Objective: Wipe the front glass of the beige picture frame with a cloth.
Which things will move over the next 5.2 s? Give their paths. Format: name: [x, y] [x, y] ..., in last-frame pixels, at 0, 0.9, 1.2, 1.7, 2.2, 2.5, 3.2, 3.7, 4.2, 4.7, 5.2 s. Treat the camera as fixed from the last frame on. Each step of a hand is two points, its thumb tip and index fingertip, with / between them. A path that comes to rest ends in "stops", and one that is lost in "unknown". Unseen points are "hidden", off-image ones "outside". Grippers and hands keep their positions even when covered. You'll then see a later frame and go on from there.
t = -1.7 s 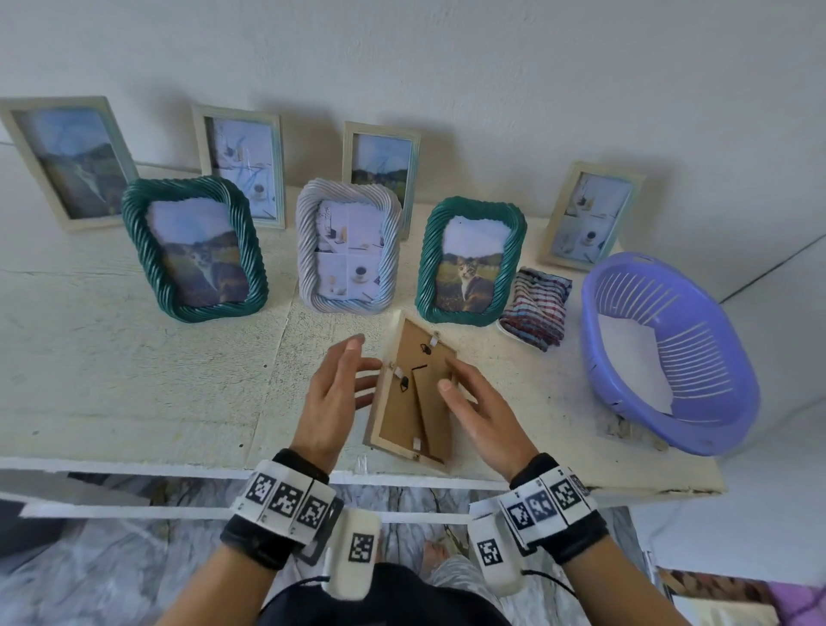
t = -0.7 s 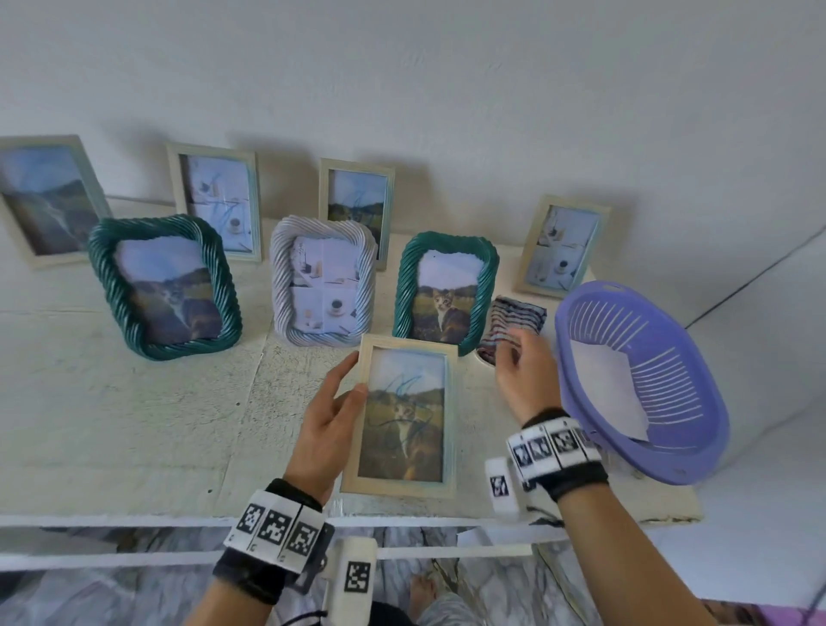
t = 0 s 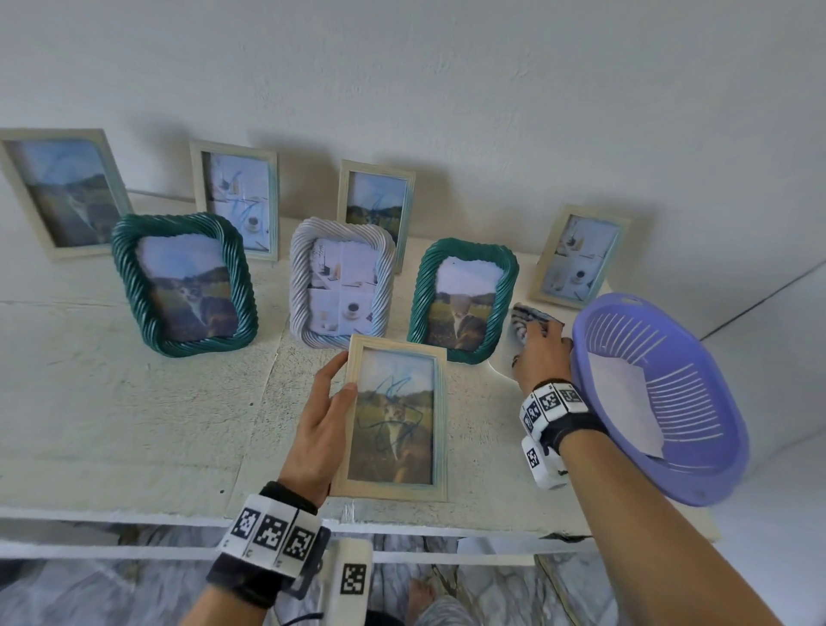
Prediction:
beige picture frame: [392, 417] [403, 420] [403, 426] [389, 420] [394, 433] [393, 440] [377, 418] [372, 396] [380, 404] [397, 406] [394, 407]
striped multicolored cloth: [529, 325] [410, 406] [407, 404] [404, 409] [404, 390] [406, 398] [399, 393] [400, 403] [419, 424] [431, 419] [402, 448]
left hand: [350, 379]/[356, 350] [376, 378]/[372, 341] [377, 387]/[375, 350] [356, 379]/[352, 343] [364, 387]/[362, 355] [359, 393]/[361, 359] [340, 372]/[340, 340] [332, 355]/[332, 324] [337, 361]/[338, 333] [357, 366]/[356, 333] [352, 368]/[350, 340]
right hand: [523, 356]/[533, 328] [426, 445]/[407, 405] [427, 455]/[406, 400] [423, 436]/[398, 407] [420, 441]/[399, 395] [432, 450]/[405, 404] [420, 426]/[390, 399] [426, 436]/[393, 413] [448, 445]/[412, 430] [450, 433]/[425, 415] [426, 471]/[392, 458]

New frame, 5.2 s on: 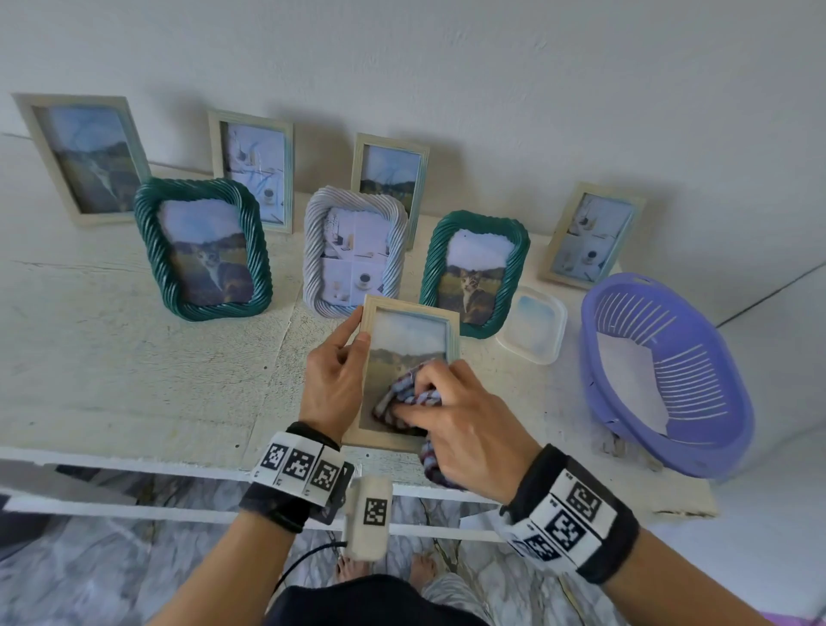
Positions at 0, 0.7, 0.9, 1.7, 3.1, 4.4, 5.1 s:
beige picture frame: [403, 372] [399, 376] [397, 370] [401, 371] [410, 349] [380, 355] [399, 344]
striped multicolored cloth: [410, 400] [419, 372] [411, 372] [400, 353] [395, 367] [536, 303] [534, 319]
left hand: [363, 332]/[361, 306] [366, 327]/[366, 302] [364, 329]/[365, 301] [365, 326]/[364, 296] [370, 324]/[370, 294] [340, 319]/[335, 287] [355, 305]/[353, 298]
right hand: [433, 429]/[400, 417] [439, 408]/[407, 391] [431, 402]/[402, 386] [417, 380]/[386, 358] [410, 384]/[387, 362] [516, 313]/[535, 302] [469, 353]/[451, 342]

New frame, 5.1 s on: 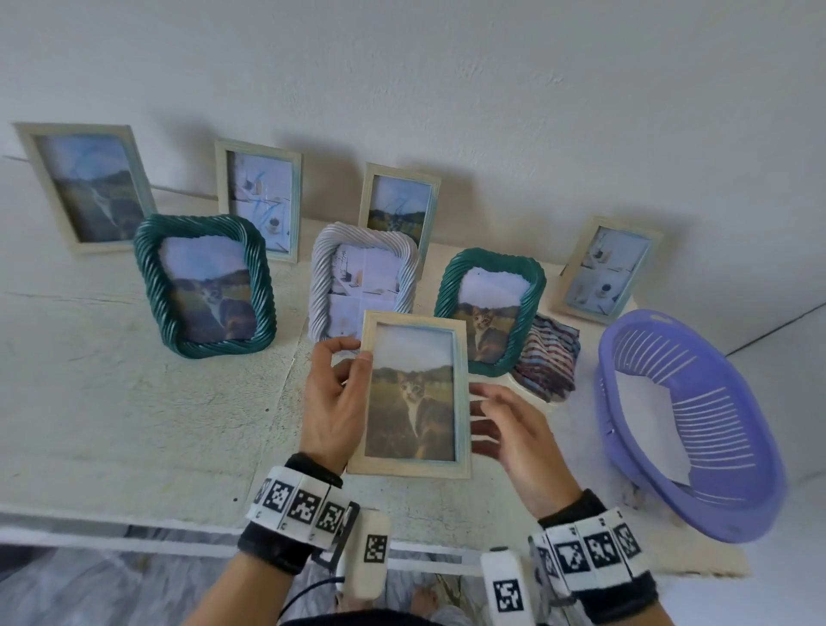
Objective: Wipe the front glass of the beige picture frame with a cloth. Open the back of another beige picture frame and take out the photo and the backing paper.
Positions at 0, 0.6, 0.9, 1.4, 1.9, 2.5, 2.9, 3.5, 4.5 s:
beige picture frame: [410, 394] [423, 386] [417, 383] [458, 406] [529, 363] [607, 117] [543, 199] [507, 238] [512, 232]
left hand: [365, 351]/[363, 343] [444, 378]/[454, 382] [428, 380]/[435, 362] [397, 342]/[417, 343] [471, 253]/[501, 290] [571, 41]/[568, 97] [523, 145]/[525, 166] [496, 190]/[492, 208] [382, 158]/[384, 144]
right hand: [484, 402]/[465, 390] [428, 426]/[434, 374] [453, 416]/[452, 395] [527, 376]/[472, 391] [624, 319]/[565, 323] [641, 106]/[634, 110] [575, 193]/[569, 200] [542, 228]/[537, 237] [450, 163]/[448, 159]

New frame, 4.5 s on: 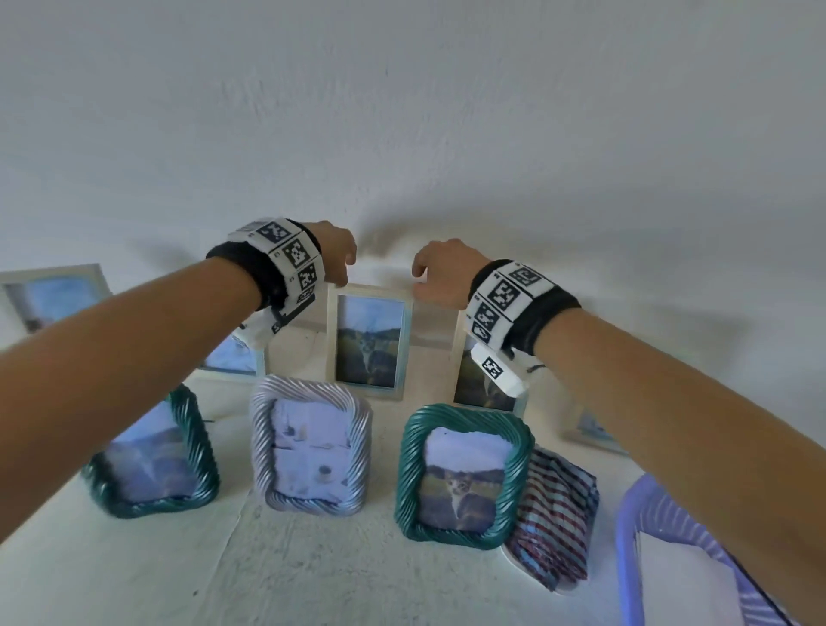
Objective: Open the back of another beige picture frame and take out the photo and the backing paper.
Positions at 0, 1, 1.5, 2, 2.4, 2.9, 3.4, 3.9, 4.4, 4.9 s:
beige picture frame: [369, 341] [343, 340] outside outside outside outside outside stops
cat photo: [369, 341] [340, 341] outside outside outside hidden hidden hidden hidden hidden
left hand: [342, 281]/[350, 260] [305, 185]/[324, 193] [286, 523]/[292, 465] outside/[315, 551] outside/[338, 597] outside outside outside outside outside
right hand: [415, 285]/[417, 275] [450, 273]/[415, 296] [413, 575]/[406, 524] outside/[353, 613] outside outside outside outside [369, 582]/[398, 576] [387, 571]/[395, 574]

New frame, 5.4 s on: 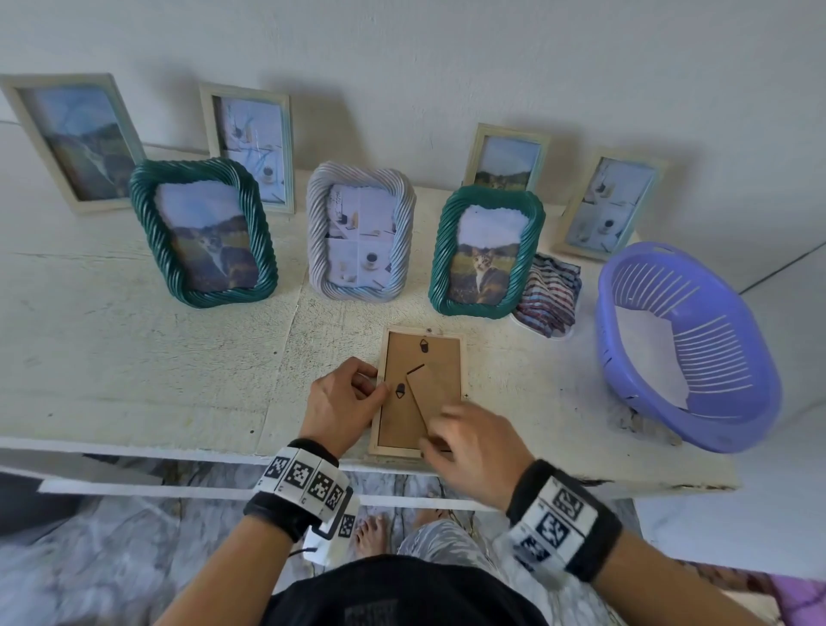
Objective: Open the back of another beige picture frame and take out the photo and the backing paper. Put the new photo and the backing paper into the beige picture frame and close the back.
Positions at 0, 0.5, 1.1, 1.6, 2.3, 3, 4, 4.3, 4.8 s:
brown backing board with stand: [419, 392] [419, 392] [419, 392] [472, 397] [523, 405] stops
cat photo: hidden hidden hidden [413, 391] [413, 391] [416, 389] [431, 366] [479, 384] [624, 481]
left hand: [388, 380]/[376, 377] [387, 381]/[376, 377] [382, 388]/[379, 367] [380, 389]/[381, 366] [380, 389]/[381, 367] [378, 382]/[379, 366] [419, 346]/[441, 352] [464, 366]/[475, 362] [635, 405]/[646, 367]
right hand: [421, 438]/[441, 454] [415, 454]/[422, 461] [419, 419]/[430, 400] [468, 415]/[472, 395] [401, 426]/[420, 352] [388, 430]/[418, 345] [454, 384]/[450, 350] [515, 416]/[511, 416] [668, 528]/[666, 522]

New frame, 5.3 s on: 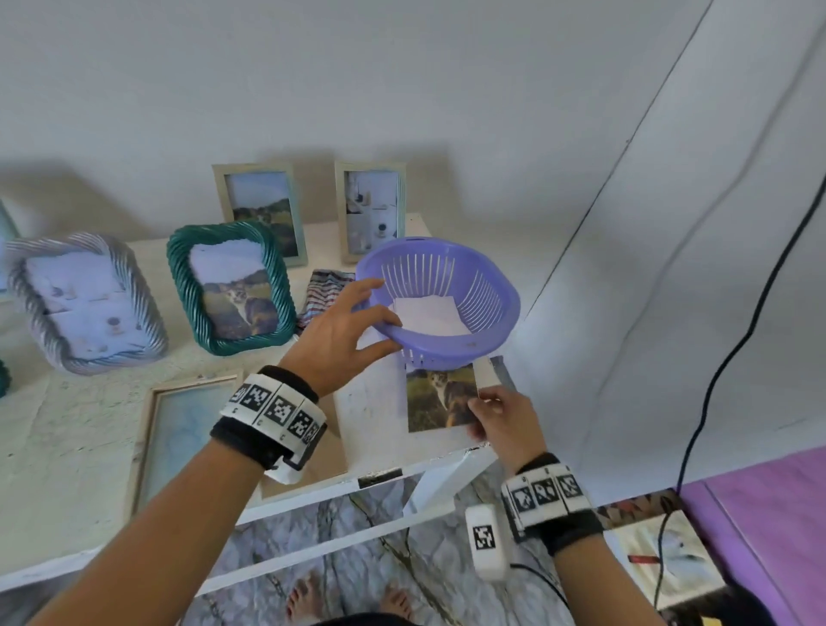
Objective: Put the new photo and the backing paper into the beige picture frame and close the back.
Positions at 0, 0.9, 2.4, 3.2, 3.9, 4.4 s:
brown backing board with stand: [314, 452] [314, 452] [314, 452] [314, 452] [287, 430] [194, 441]
cat photo: [441, 395] [414, 407] stops
purple plastic basket: [436, 303] [434, 326] [457, 317] stops
white-backed photo sheet: [430, 316] [429, 335] [227, 354] [100, 457] [23, 471] [23, 471]
left hand: [402, 347]/[395, 327] [403, 395]/[395, 367] [227, 346]/[231, 335] [138, 456]/[134, 433] [136, 464]/[136, 438] [136, 464]/[136, 440]
right hand: [475, 400]/[473, 402] [453, 285]/[462, 276] [280, 279]/[275, 246] [240, 424]/[238, 419] [288, 435]/[316, 410] [193, 446]/[229, 425]

